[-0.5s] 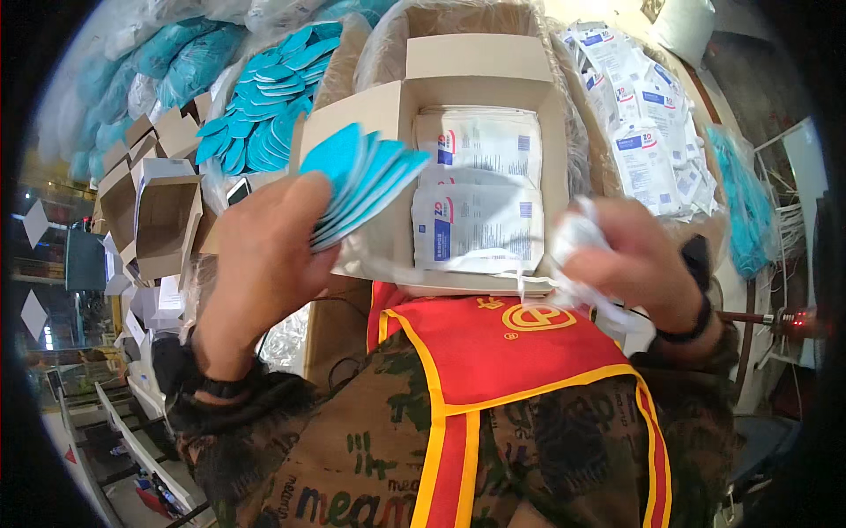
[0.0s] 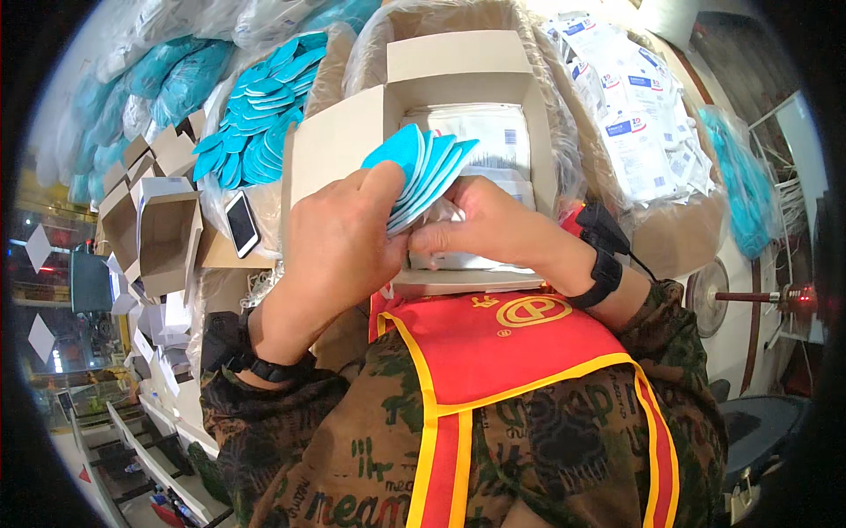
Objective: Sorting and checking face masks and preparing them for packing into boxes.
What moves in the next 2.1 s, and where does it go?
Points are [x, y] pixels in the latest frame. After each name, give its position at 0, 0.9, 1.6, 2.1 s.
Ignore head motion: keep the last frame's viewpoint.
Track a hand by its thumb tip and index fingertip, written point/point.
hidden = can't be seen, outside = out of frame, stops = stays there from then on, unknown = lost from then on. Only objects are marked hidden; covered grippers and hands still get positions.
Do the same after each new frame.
stack of teal face masks: [416, 174] [415, 186] [435, 273] [401, 192]
bunch of white elastic straps: [443, 215] [445, 208] [556, 274] [498, 173]
left hand: [395, 225]/[384, 191] [425, 222]/[404, 206] [390, 314]/[382, 283] [388, 208]/[371, 167]
right hand: [416, 246]/[401, 197] [432, 247]/[421, 210] [583, 299]/[535, 262] [480, 192]/[469, 147]

